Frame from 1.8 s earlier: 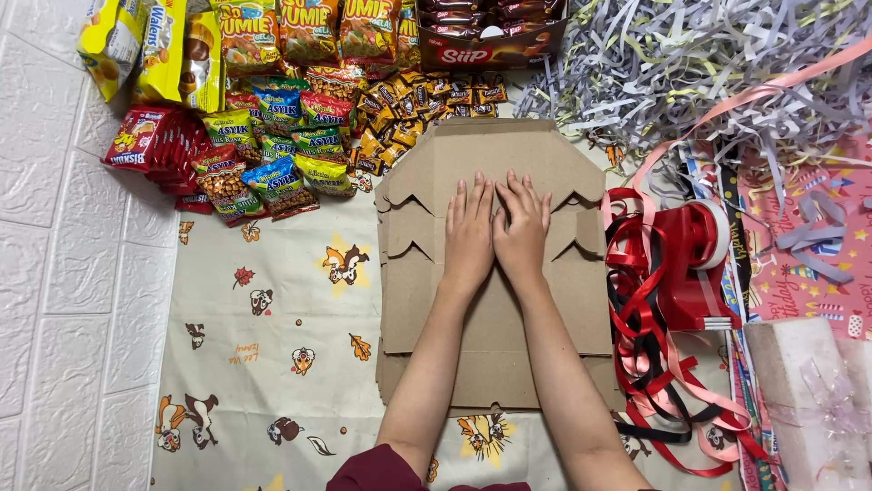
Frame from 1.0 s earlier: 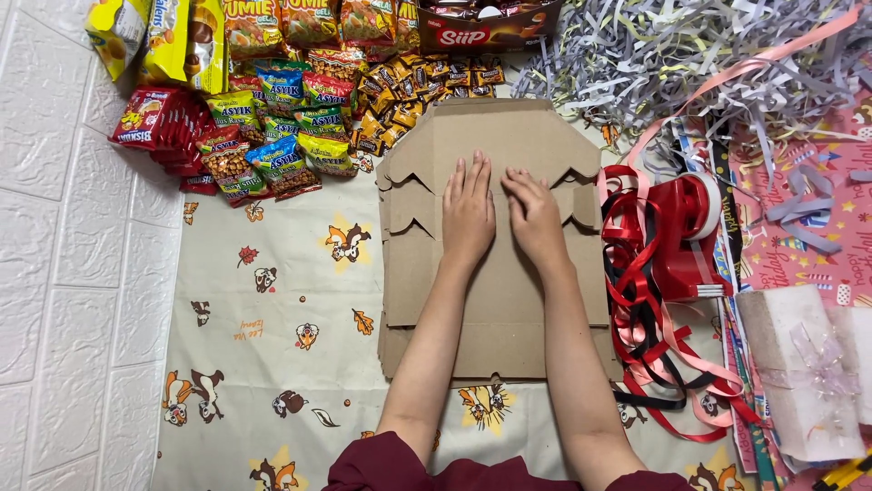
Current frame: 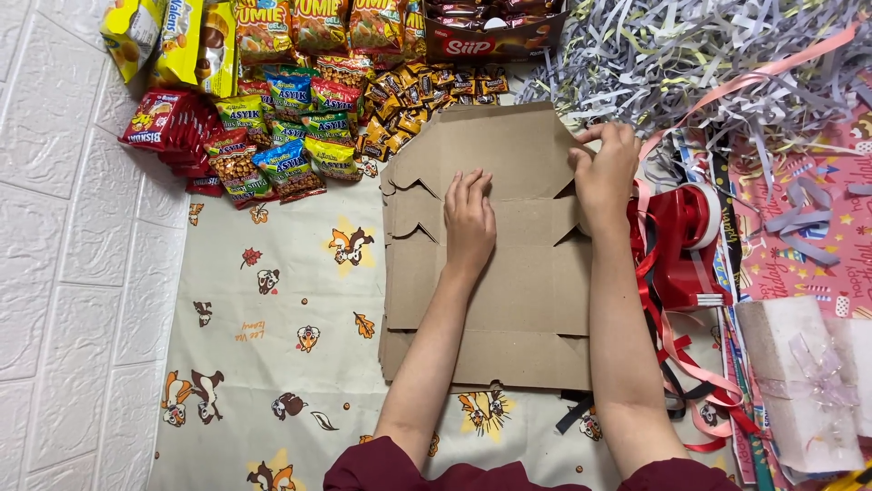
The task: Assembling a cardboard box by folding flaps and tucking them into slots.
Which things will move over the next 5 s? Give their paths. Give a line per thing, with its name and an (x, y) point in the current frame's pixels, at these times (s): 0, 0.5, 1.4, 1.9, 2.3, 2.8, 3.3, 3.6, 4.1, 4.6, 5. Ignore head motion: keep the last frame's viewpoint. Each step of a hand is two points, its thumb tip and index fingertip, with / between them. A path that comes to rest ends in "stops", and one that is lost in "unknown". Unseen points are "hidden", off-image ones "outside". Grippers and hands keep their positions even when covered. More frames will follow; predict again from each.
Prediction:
brown cardboard box blank with red patterned outer side: (496, 243) (497, 193) (496, 179) stops
left hand: (485, 204)/(490, 178) (502, 229)/(506, 202) (512, 256)/(501, 220) (512, 255)/(500, 219) (511, 255)/(500, 219) (512, 254)/(502, 218) (533, 269)/(503, 217) stops
right hand: (573, 151)/(585, 144) (594, 87)/(607, 76) (580, 240)/(583, 223) (598, 268)/(616, 240) (574, 260)/(562, 260) (540, 292)/(548, 273) (555, 291)/(550, 268) (570, 308)/(558, 273) (573, 320)/(560, 274) (574, 328)/(559, 291) (576, 338)/(558, 300)

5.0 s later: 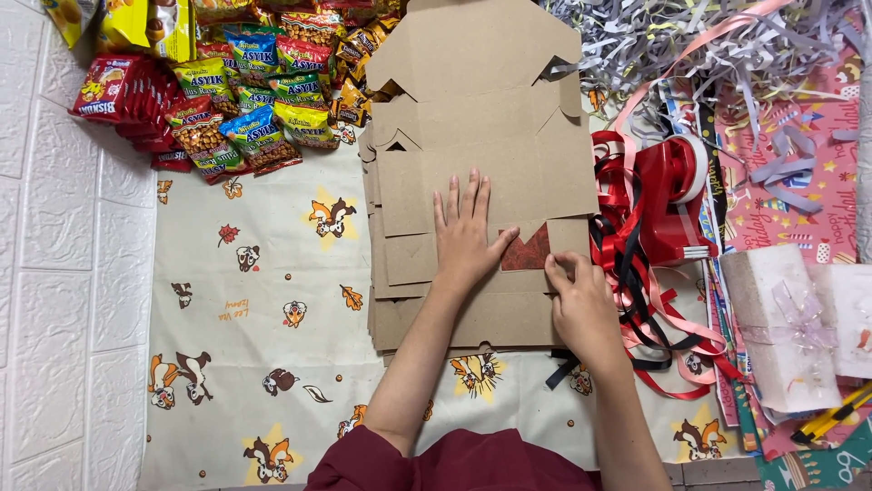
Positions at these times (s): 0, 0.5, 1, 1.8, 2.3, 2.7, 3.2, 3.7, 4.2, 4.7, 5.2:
left hand: (520, 231)/(489, 181) (521, 231)/(488, 179) (507, 222)/(487, 180) (430, 252)/(406, 234) (424, 250)/(413, 243) (436, 254)/(429, 215) (475, 277)/(478, 242) (452, 249)/(461, 231) (443, 260)/(442, 212) stops
right hand: (565, 299)/(547, 262) (562, 269)/(546, 235) (514, 245)/(511, 217) (496, 251)/(503, 215) (495, 251)/(502, 215) (495, 250)/(502, 215) (494, 248)/(502, 214) (477, 264)/(502, 214) stops

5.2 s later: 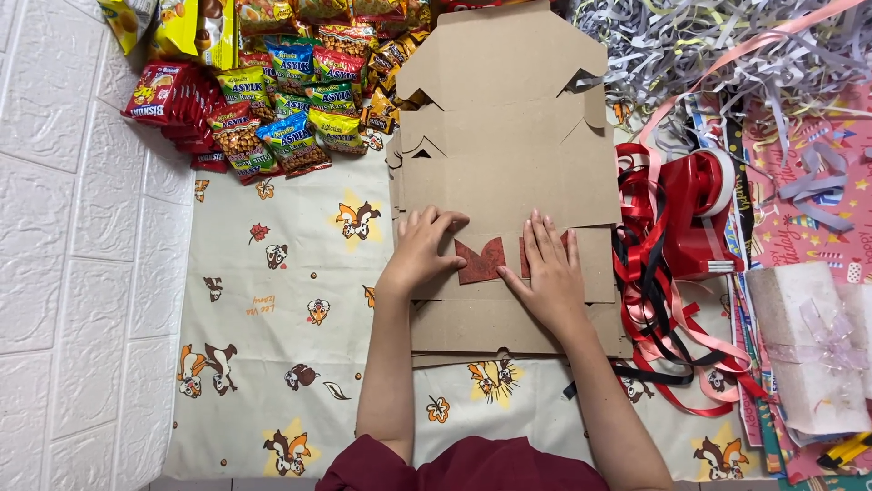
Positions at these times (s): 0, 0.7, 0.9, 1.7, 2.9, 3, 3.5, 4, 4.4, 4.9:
brown cardboard box blank with red patterned outer side: (504, 146) (504, 145) (504, 145) (502, 144) (499, 152) (499, 152) (504, 152) (504, 155) (503, 164) (505, 166)
right hand: (496, 269)/(524, 224) (497, 269)/(525, 223) (497, 269)/(525, 224) (496, 270)/(524, 224) (475, 295)/(454, 269) (472, 296)/(453, 271) (476, 320)/(457, 288) (571, 295)/(540, 278) (594, 236)/(627, 194) (554, 226)/(563, 199)

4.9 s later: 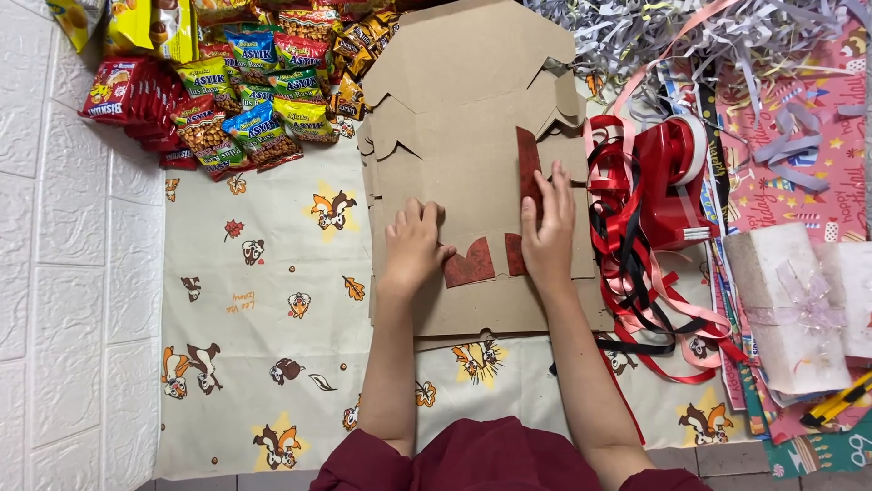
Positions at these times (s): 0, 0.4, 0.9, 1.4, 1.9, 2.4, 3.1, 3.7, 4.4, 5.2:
left hand: (451, 253)/(439, 218) (461, 233)/(489, 189) (507, 220)/(512, 185) (505, 227)/(511, 185) (505, 224)/(511, 184) (506, 223)/(511, 185) (505, 225)/(510, 187) (504, 223)/(510, 187) (503, 225)/(509, 186) (472, 227)/(481, 173)
right hand: (526, 200)/(534, 172) (500, 211)/(515, 177) (513, 213)/(516, 178) (555, 209)/(542, 181) (556, 221)/(532, 195) (560, 219)/(541, 209) (550, 209)/(538, 173) (553, 201)/(535, 155) (540, 192)/(528, 146) (493, 215)/(494, 181)

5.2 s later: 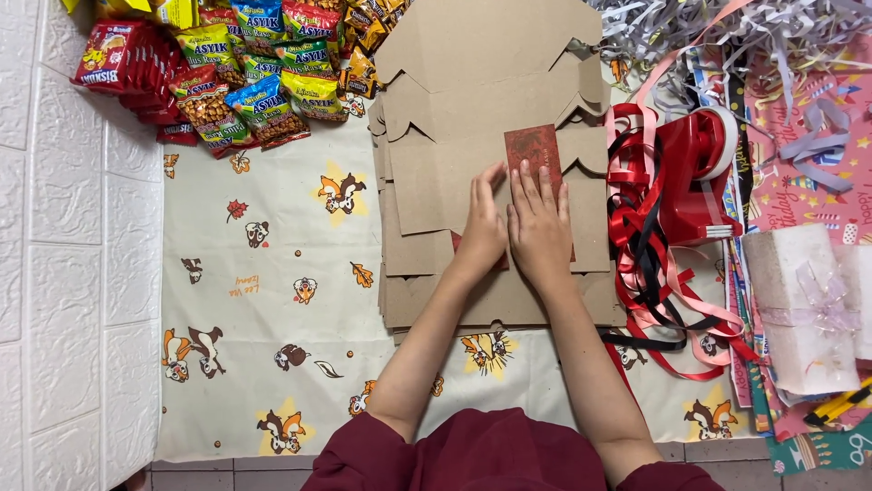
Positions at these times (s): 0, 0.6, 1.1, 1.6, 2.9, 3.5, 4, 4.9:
left hand: (488, 218)/(501, 163) (408, 199)/(402, 181) (439, 201)/(414, 176) (516, 210)/(493, 193) (504, 206)/(507, 172) unknown
right hand: (509, 206)/(512, 171) (508, 208)/(511, 173) (509, 208)/(511, 173) (510, 208)/(511, 172) (530, 217)/(516, 173) (530, 217)/(514, 175) (530, 218)/(514, 175) (514, 210)/(489, 186)

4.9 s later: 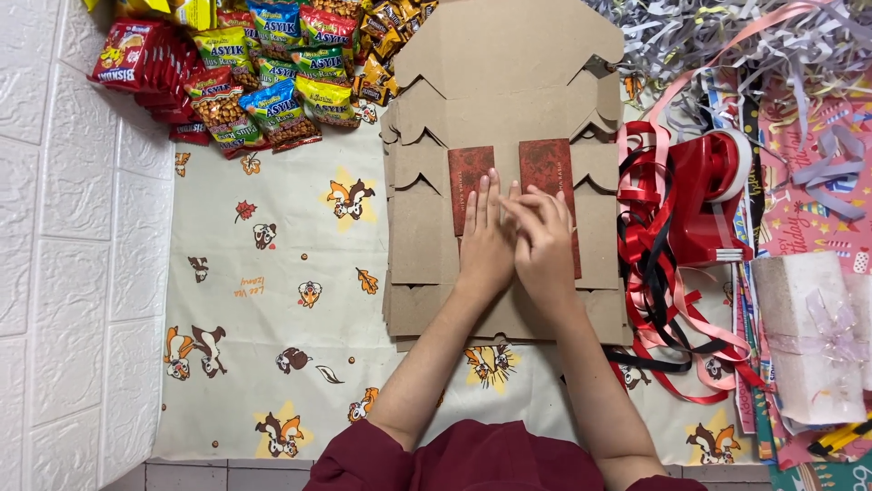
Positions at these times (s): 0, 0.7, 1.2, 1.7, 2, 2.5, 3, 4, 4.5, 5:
brown cardboard box blank with red patterned outer side: (508, 139) (506, 140) (505, 138) (507, 140) (507, 142) (509, 139) (503, 140) (508, 143) (507, 170) (510, 171)
left hand: (526, 226)/(518, 184) (518, 233)/(513, 197) (522, 239)/(513, 207) (520, 235)/(514, 205) (519, 239)/(515, 205) (513, 222)/(517, 205) (530, 227)/(511, 191) (522, 222)/(508, 182) (518, 244)/(503, 203) (475, 234)/(455, 200)
right hand: (525, 225)/(501, 201) (474, 208)/(448, 196) (479, 198)/(451, 186) (474, 181)/(449, 173) (479, 183)/(450, 172) (477, 216)/(452, 193) (467, 221)/(442, 193) (532, 195)/(531, 162) (530, 224)/(528, 191) (532, 223)/(530, 191)

